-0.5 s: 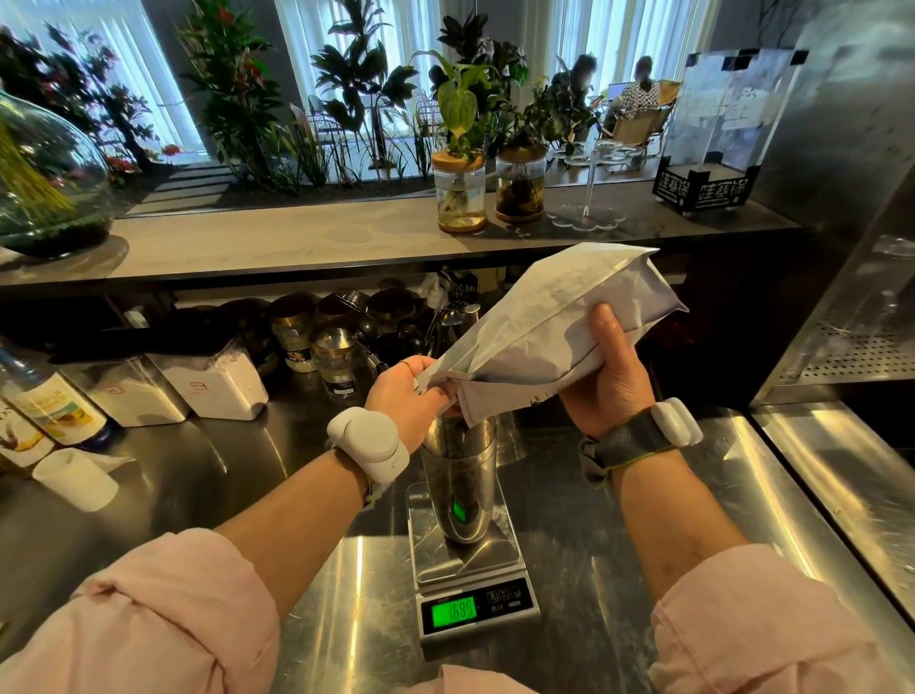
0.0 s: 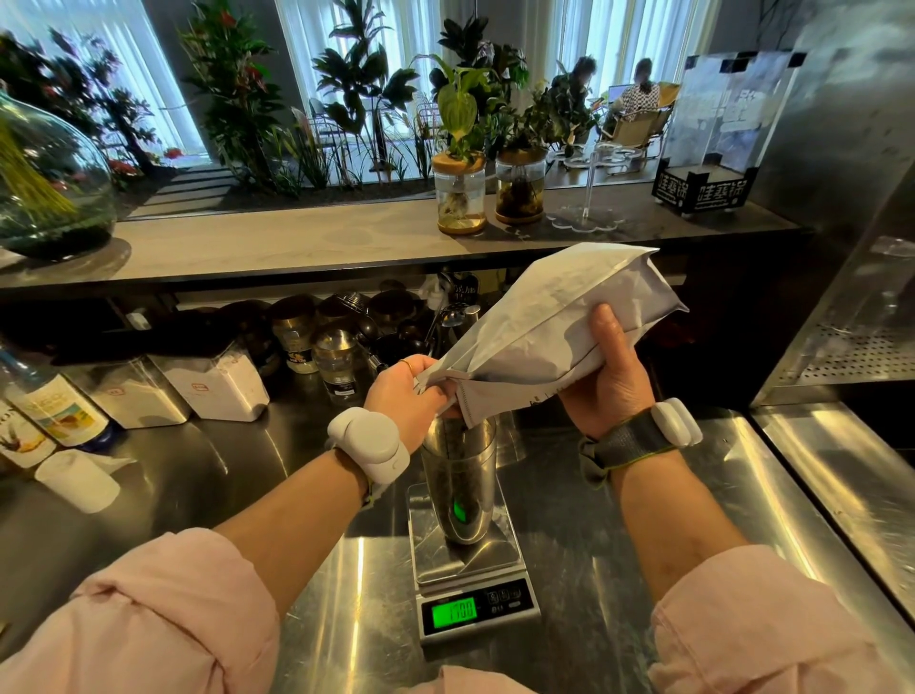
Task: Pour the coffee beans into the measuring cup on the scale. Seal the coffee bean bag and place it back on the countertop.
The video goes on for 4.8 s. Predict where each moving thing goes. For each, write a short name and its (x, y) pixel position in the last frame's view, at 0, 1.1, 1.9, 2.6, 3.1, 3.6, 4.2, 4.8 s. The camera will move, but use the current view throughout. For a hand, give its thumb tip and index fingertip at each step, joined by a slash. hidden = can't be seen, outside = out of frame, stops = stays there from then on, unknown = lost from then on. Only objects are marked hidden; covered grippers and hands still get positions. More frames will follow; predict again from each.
white coffee bean bag: (555, 329) (567, 345) (519, 298) (227, 377) (255, 488) (256, 485) (247, 500) (240, 504)
left hand: (449, 379)/(453, 372) (455, 362)/(464, 355) (406, 257)/(386, 239) (196, 310)/(177, 317) (225, 446)/(215, 438) (190, 439)/(184, 436) (211, 470)/(206, 463) (200, 464)/(177, 462)
right hand: (588, 295)/(576, 290) (612, 323)/(572, 317) (582, 274)/(523, 274) (291, 401)/(220, 459) (266, 457)/(290, 429) (294, 439)/(287, 425) (206, 499)/(236, 436) (211, 461)/(224, 451)

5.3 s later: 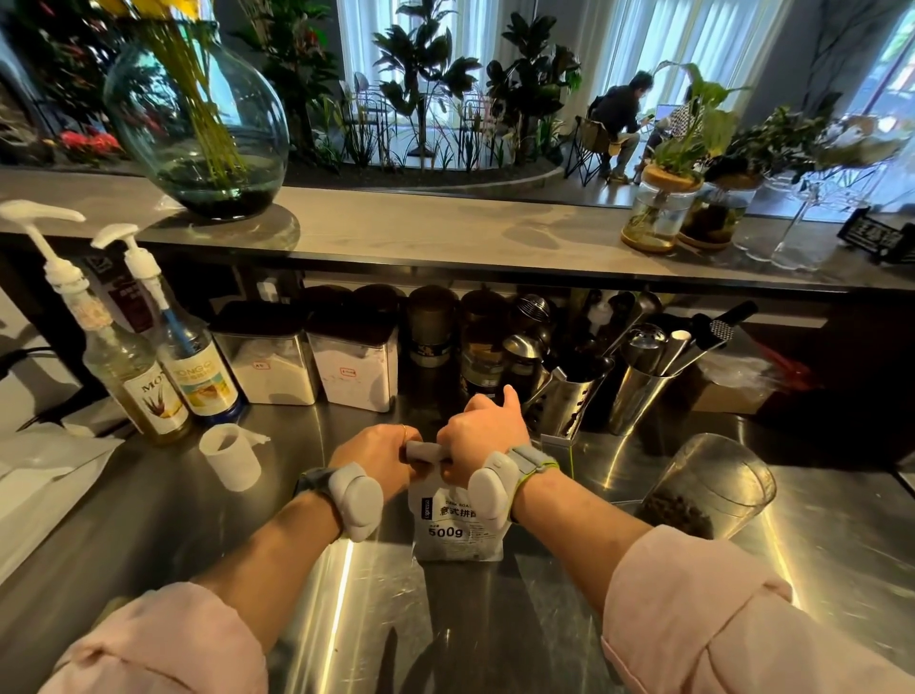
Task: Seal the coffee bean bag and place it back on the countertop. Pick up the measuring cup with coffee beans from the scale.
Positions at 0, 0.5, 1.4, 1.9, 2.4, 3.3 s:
white coffee bean bag: (457, 511) (468, 493) (509, 417) stops
clear measuring cup: (708, 492) (708, 492) (708, 492) (708, 492) (696, 505) (531, 524)
left hand: (425, 462)/(418, 467) (438, 445)/(424, 452) (479, 359)/(466, 327) (706, 534)/(667, 430) (692, 516)/(667, 449) (521, 543)/(504, 476)
right hand: (441, 460)/(443, 453) (509, 448)/(509, 449) (560, 359)/(569, 335) (789, 462)/(782, 434) (691, 532)/(698, 467) (530, 556)/(544, 485)

